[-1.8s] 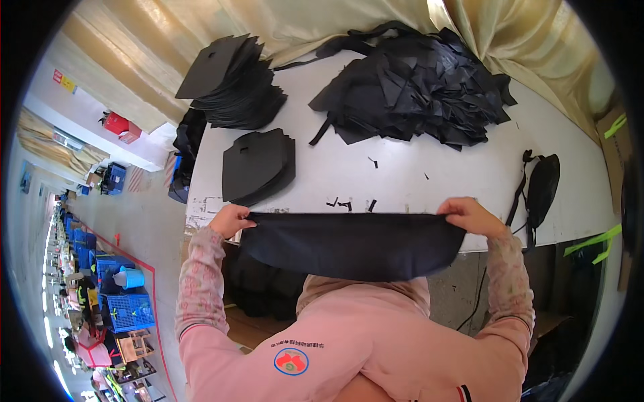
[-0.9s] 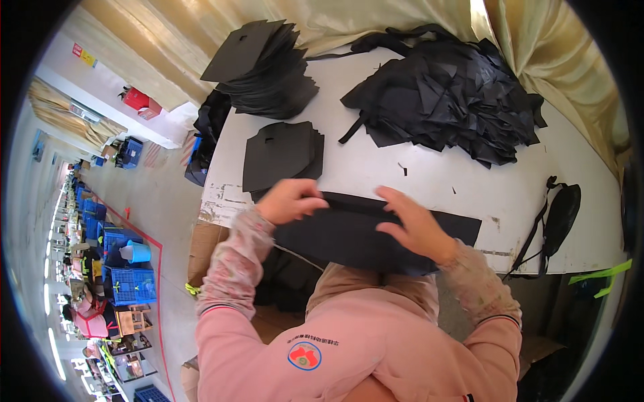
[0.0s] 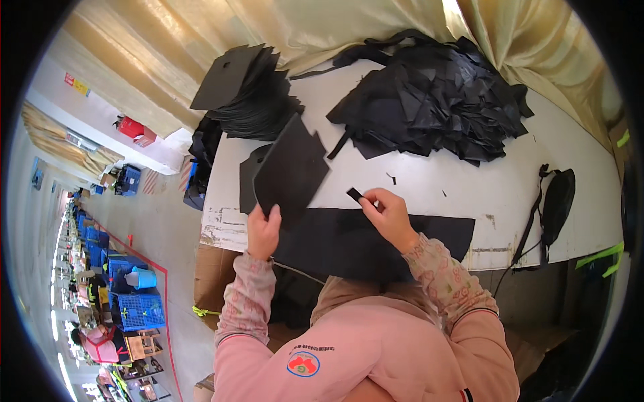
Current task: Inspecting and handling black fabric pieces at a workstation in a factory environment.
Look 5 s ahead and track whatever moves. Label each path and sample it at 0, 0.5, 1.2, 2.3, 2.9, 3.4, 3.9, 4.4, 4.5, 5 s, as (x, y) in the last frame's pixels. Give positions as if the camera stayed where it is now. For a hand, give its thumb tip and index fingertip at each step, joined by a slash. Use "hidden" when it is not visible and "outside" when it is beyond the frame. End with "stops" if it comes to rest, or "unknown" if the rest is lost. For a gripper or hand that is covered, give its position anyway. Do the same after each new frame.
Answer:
long black fabric piece with strap: (364, 244) (377, 257) (366, 248) (380, 255) (365, 243) stops
long black fabric piece with strap: hidden hidden hidden hidden hidden (403, 115) (401, 137) (388, 154) (395, 159) (387, 215)
stiff black panel with hole: (291, 173) (374, 231) (416, 243) (423, 249) (432, 237) (429, 240) stops
left hand: (278, 207)/(278, 190) (341, 249)/(336, 209) (287, 210)/(285, 208) (402, 237)/(417, 226) (402, 270)/(417, 238) unknown
right hand: (365, 205)/(366, 204) (366, 215)/(362, 210) (420, 217)/(415, 203) (427, 237)/(420, 208) (429, 179)/(433, 152) (414, 155)/(409, 128) (416, 147)/(423, 130) (390, 164)/(397, 159) (395, 187)/(397, 180) (455, 283)/(454, 279)

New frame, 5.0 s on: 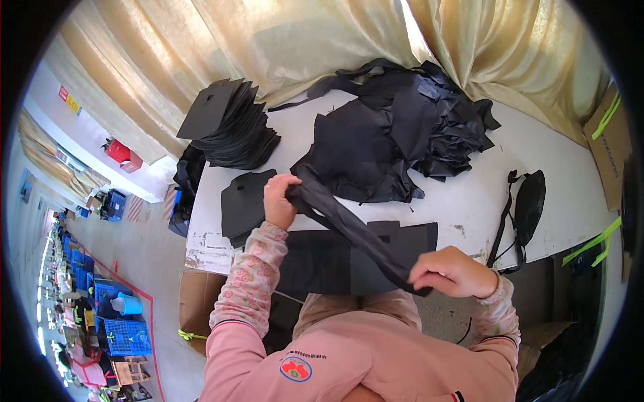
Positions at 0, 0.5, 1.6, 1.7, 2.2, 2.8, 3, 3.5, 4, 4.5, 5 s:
long black fabric piece with strap: (352, 229) (344, 266) (341, 260) (338, 260) (332, 263) (335, 262) (336, 261) (363, 268) (384, 269) (326, 263) (332, 271)
stiff black panel with hole: (245, 204) (245, 204) (245, 204) (245, 204) (252, 202) (252, 196) (276, 185) (339, 234) (342, 244) (393, 254) (387, 259)
left hand: (297, 194)/(299, 184) (244, 255)/(236, 245) (263, 238)/(262, 228) (274, 234)/(272, 223) (258, 227)/(248, 207) (246, 224)/(247, 209) (254, 224)/(252, 209) (300, 266)/(307, 241) (312, 235)/(313, 227) (251, 234)/(239, 219) (374, 245)/(384, 236)
right hand: (419, 285)/(417, 280) (464, 272)/(465, 272) (379, 264)/(376, 232) (373, 257)/(371, 224) (337, 241)/(335, 241) (331, 229)/(333, 228) (331, 217)/(333, 214) (333, 220)/(332, 212) (345, 242)/(333, 229) (398, 239)/(394, 221) (392, 246)/(389, 223)

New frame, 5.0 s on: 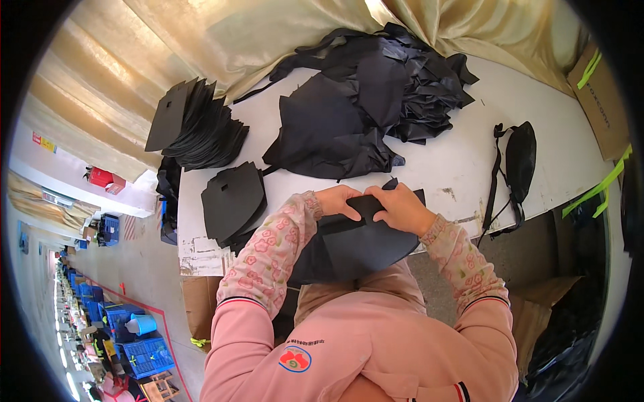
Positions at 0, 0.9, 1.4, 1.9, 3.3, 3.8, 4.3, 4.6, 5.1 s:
long black fabric piece with strap: (317, 256) (289, 234) (289, 234) (289, 234) (289, 234) (289, 234) hidden hidden hidden
long black fabric piece with strap: (327, 131) (327, 131) (321, 131) (328, 155) (321, 168) (296, 241) (325, 249) (328, 244) (320, 244)
stiff black panel with hole: (367, 239) (380, 234) (368, 239) (368, 239) (368, 239) (368, 239) hidden hidden hidden
left hand: (360, 221)/(369, 210) (373, 242)/(380, 211) (353, 218)/(341, 188) (301, 144)/(280, 125) (307, 178)/(305, 154) (213, 234)/(213, 223) (247, 256)/(239, 254) (252, 249)/(244, 244) (241, 228)/(236, 218)
right hand: (378, 220)/(370, 197) (387, 200)/(388, 183) (363, 149)/(369, 140) (348, 150)/(348, 127) (342, 177)/(344, 159) (388, 271)/(387, 263) (392, 210)/(395, 202) (376, 248)/(367, 219) (360, 243)/(349, 209)

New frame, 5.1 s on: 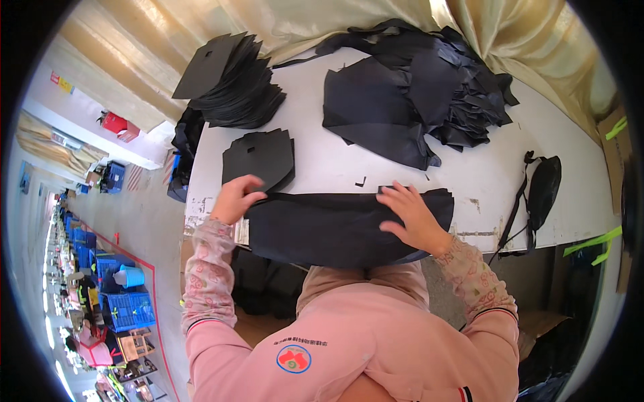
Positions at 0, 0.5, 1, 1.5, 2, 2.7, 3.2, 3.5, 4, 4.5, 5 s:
long black fabric piece with strap: (344, 229) (338, 232) (344, 229) (382, 238) (353, 262) (333, 236) (341, 240) (343, 239) (353, 238) stops
stiff black panel with hole: (257, 160) (253, 166) (288, 152) (343, 220) (359, 216) (402, 225) (400, 230) (399, 230) (400, 229) (404, 226) (412, 232)
left hand: (263, 197)/(260, 186) (266, 195)/(257, 172) (268, 196)/(263, 172) (330, 213)/(324, 179) (310, 190)/(304, 187) (349, 194)/(350, 178) (380, 211)/(392, 201) (379, 213)/(392, 205) (384, 208)/(398, 196) (387, 257)/(400, 222) (365, 143)/(352, 117)
right hand: (385, 235)/(381, 199) (345, 201)/(341, 204) (345, 175)/(346, 172) (340, 198)/(337, 194) (377, 211)/(385, 198) (410, 210)/(414, 195) (406, 214)/(415, 203) (404, 215)/(413, 206) (404, 214)/(414, 206) (417, 152)/(424, 149) (383, 122)/(375, 114)

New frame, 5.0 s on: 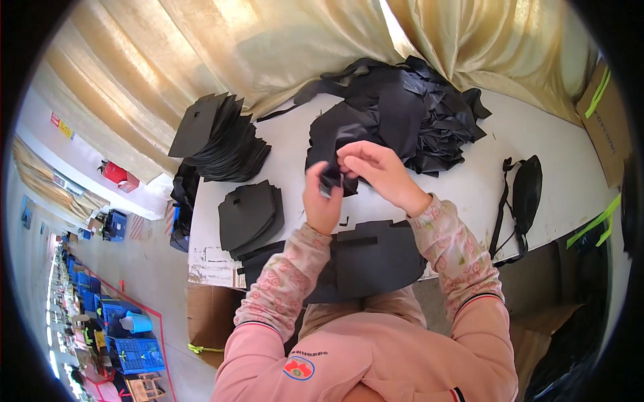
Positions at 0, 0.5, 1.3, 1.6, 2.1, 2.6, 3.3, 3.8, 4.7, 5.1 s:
long black fabric piece with strap: (337, 161) (333, 183) (336, 286) (332, 275) (336, 268) (321, 266) (319, 267) (324, 267) (367, 273) (311, 271)
stiff black panel with hole: (248, 215) (248, 215) (248, 215) (248, 215) (248, 215) (248, 215) (249, 212) (238, 194) (320, 246) (367, 255)
left hand: (340, 186)/(325, 165) (312, 177)/(306, 148) (234, 274)/(234, 270) (256, 267)/(252, 263) (265, 250)/(264, 244) (261, 248)/(260, 241) (252, 243)/(244, 223) (237, 228)/(231, 213) (305, 236)/(307, 229) (221, 237)/(221, 233)
right hand: (348, 166)/(342, 160) (363, 174)/(356, 165) (434, 292)/(432, 283) (411, 245)/(410, 238) (382, 280)/(370, 249) (356, 263)/(346, 227) (321, 238)/(318, 237) (321, 236)/(325, 237) (331, 232)/(322, 239) (378, 232)/(370, 215)

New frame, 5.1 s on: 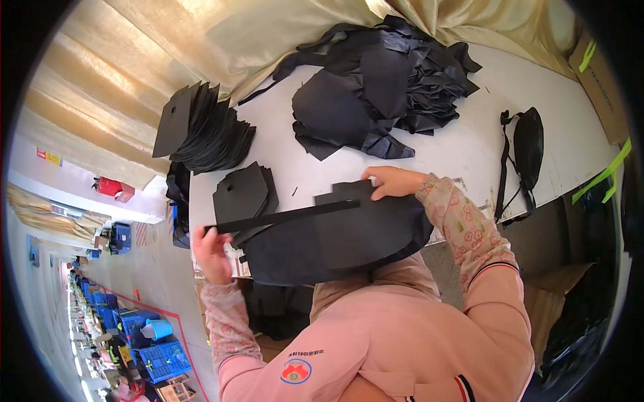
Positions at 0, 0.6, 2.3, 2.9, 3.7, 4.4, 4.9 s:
long black fabric piece with strap: (307, 251) (307, 256) (295, 267) (295, 267) (295, 267) hidden hidden
long black fabric piece with strap: (334, 113) (334, 113) (325, 146) (326, 151) (305, 207) (339, 242) (334, 241)
stiff black panel with hole: (366, 225) (372, 229) (372, 237) (372, 237) (372, 237) hidden hidden
left hand: (213, 230)/(212, 226) (353, 206)/(360, 188) (333, 160)/(309, 135) (323, 162)/(301, 120) (225, 218)/(224, 208) (268, 243)/(259, 240) (251, 242)/(243, 234)
right hand: (375, 199)/(364, 183) (383, 212)/(369, 185) (329, 164)/(325, 144) (340, 158)/(346, 141) (393, 220)/(398, 213) (419, 201)/(417, 187) (385, 250)/(369, 219)

